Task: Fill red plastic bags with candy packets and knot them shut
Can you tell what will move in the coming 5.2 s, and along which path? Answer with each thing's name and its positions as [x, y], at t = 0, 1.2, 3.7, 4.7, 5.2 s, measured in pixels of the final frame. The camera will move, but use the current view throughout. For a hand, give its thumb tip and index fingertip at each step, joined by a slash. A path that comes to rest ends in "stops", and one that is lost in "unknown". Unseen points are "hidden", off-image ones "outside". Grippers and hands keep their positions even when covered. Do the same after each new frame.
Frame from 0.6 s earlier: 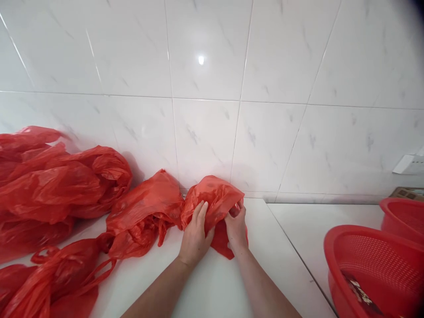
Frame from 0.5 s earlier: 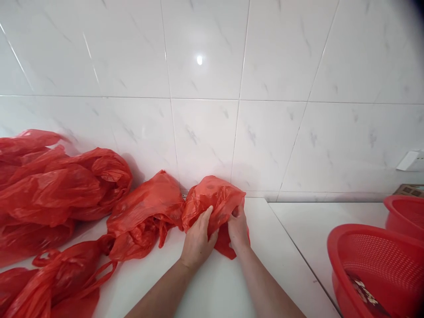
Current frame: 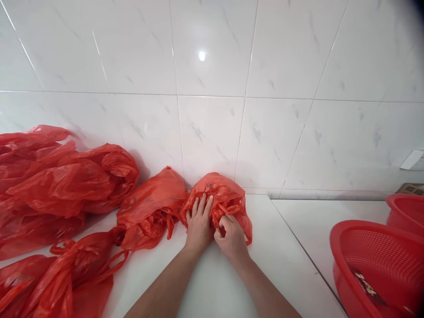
red plastic bag: [227, 221] [258, 256] [272, 281] [261, 277] [262, 288]
left hand: [209, 223]/[211, 197] [223, 267]/[237, 259] [271, 307]/[267, 290] [227, 245]/[222, 237] [211, 227]/[215, 219]
right hand: [223, 231]/[222, 233] [279, 267]/[284, 240] unknown

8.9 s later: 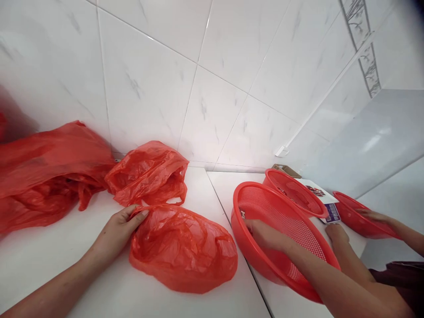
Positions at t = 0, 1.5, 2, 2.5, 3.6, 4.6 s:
red plastic bag: [184, 249] [186, 255] [186, 253] [185, 255] [185, 250] [177, 238]
left hand: [151, 212]/[151, 216] [148, 212]/[147, 219] [148, 212]/[145, 220] [148, 212]/[146, 219] [146, 217]/[149, 218] [132, 180]/[141, 155]

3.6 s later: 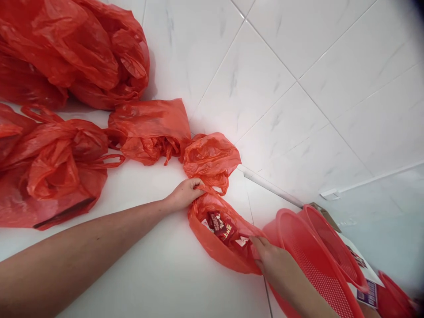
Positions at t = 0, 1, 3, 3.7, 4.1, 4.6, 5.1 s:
red plastic bag: [224, 233] [253, 224] [219, 237] [221, 251] [230, 254] [218, 255] [221, 260]
left hand: [206, 192]/[206, 193] [266, 169]/[269, 152] unknown
right hand: [265, 257]/[250, 244] [357, 236]/[313, 223] [252, 222]/[252, 229] [227, 243]/[217, 234] [239, 228]/[229, 234] [249, 238]/[225, 239] [228, 243]/[224, 230]

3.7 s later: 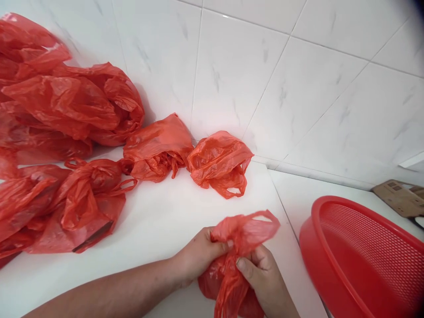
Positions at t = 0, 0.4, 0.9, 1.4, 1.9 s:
red plastic bag: [233, 265] [242, 268] [228, 271] [236, 277] [242, 274]
left hand: [238, 242]/[238, 249] [245, 296]/[249, 241] [230, 230]/[230, 241] [243, 264]/[231, 264] [233, 269]/[240, 275]
right hand: [237, 255]/[229, 244] [252, 234]/[244, 242] [264, 248]/[237, 250] [248, 252]/[241, 237] [263, 235]/[260, 233]

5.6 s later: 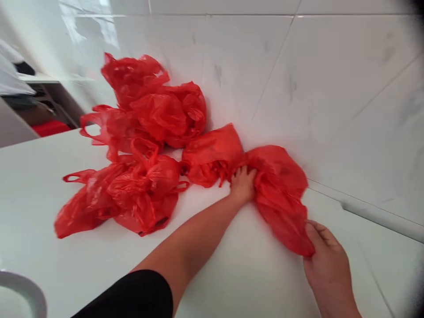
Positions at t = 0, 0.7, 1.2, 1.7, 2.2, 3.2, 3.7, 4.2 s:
red plastic bag: [285, 216] outside [350, 314] outside outside [342, 308] outside outside
left hand: [256, 186]/[258, 171] [307, 303]/[315, 246] [283, 235]/[280, 236] [275, 223]/[267, 217] [302, 256]/[287, 247] [285, 246]/[279, 230] [299, 257]/[284, 231] outside
right hand: [309, 226]/[307, 223] outside/[359, 290] outside unknown

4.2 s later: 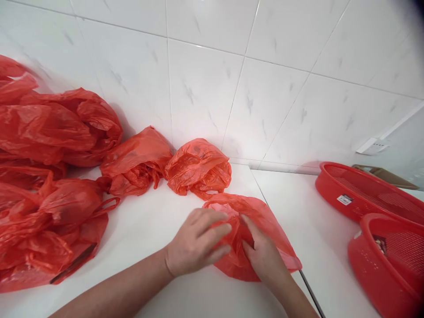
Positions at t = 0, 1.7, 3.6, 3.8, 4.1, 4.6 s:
red plastic bag: [246, 237] [231, 250] hidden [222, 240] [224, 249] [221, 264]
right hand: [245, 240]/[239, 214] [239, 234]/[238, 241] unknown

